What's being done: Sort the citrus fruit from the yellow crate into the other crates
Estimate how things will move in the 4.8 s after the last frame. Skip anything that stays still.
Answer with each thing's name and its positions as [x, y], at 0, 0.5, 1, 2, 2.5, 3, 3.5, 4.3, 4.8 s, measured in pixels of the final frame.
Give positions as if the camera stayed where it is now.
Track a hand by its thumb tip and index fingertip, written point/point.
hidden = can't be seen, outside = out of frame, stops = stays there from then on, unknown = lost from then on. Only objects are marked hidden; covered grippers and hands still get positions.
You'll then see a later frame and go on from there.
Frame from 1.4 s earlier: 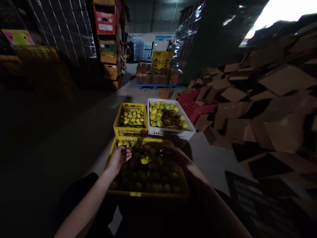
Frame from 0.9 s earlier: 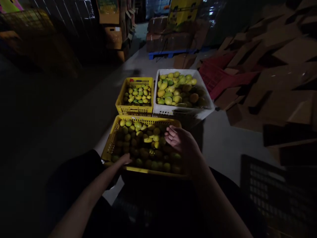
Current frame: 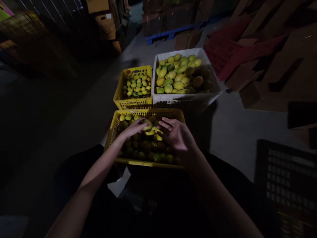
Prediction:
yellow-green citrus fruit: [147, 125] [177, 127] [175, 123] [159, 131] [157, 131] [154, 132] [151, 135] [150, 125] [150, 125]
blemished green citrus fruit: hidden hidden hidden [130, 130] [133, 125] [130, 125] [127, 134] [132, 123] [131, 123]
left hand: [148, 125]/[148, 122] [128, 131]/[127, 129] [125, 136]/[123, 128] [127, 128]/[133, 127] [129, 119]/[134, 123] [126, 116]/[133, 118] [128, 121]/[131, 126] [126, 117]/[132, 113] [126, 118]/[130, 113]
right hand: [167, 121]/[165, 117] [177, 116]/[172, 115] [175, 114]/[171, 112] [158, 119]/[157, 122] unknown

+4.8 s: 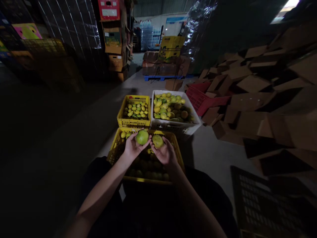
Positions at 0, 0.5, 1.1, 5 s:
yellow-green citrus fruit: [158, 141] [162, 148] hidden hidden
blemished green citrus fruit: [142, 138] [141, 143] [130, 138] hidden
left hand: [138, 133]/[142, 130] [141, 134]/[144, 136] [127, 133]/[130, 131] [153, 134]/[153, 142]
right hand: [161, 136]/[159, 137] [163, 137]/[159, 141] [147, 167]/[149, 159] [153, 150]/[155, 136]

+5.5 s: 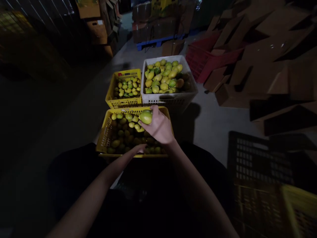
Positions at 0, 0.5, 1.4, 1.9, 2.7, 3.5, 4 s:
large green citrus fruit: [146, 118] [146, 116] [136, 115] [135, 113] [140, 111] [137, 113] [133, 116]
small green citrus fruit: hidden [138, 129] [119, 112] [120, 110] [123, 113] [120, 114] [120, 115]
right hand: [142, 120]/[148, 110] [145, 104]/[142, 111] [137, 113]/[135, 113] [137, 112]/[132, 112] [141, 109]/[141, 107] [130, 120]/[141, 106] [132, 122]/[134, 109]

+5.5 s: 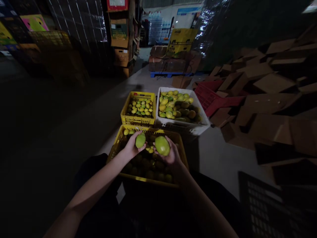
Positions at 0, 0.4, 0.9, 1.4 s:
left hand: [141, 131]/[144, 135] [139, 132]/[141, 134] [143, 133]/[146, 137] [146, 135]/[150, 143]

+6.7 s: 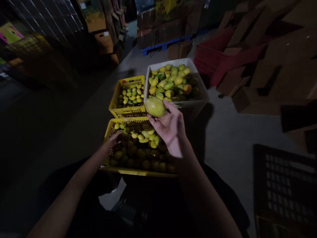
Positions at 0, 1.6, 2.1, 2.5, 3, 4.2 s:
oval yellow-green citrus fruit: [155, 106] hidden [129, 129] [136, 133] [136, 137] [134, 131]
pear-shaped yellow-green citrus fruit: hidden [115, 130] [114, 129] [115, 129] [118, 132] [121, 129]

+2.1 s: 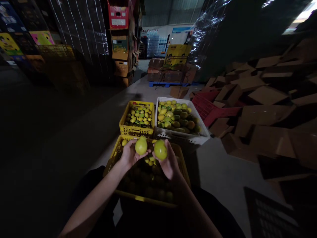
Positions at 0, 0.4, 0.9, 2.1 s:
oval yellow-green citrus fruit: [160, 150] [161, 155] [158, 159] [156, 152]
right hand: [166, 141]/[161, 143] [161, 143]/[158, 148] [158, 149]/[156, 149] [159, 146]/[154, 147]

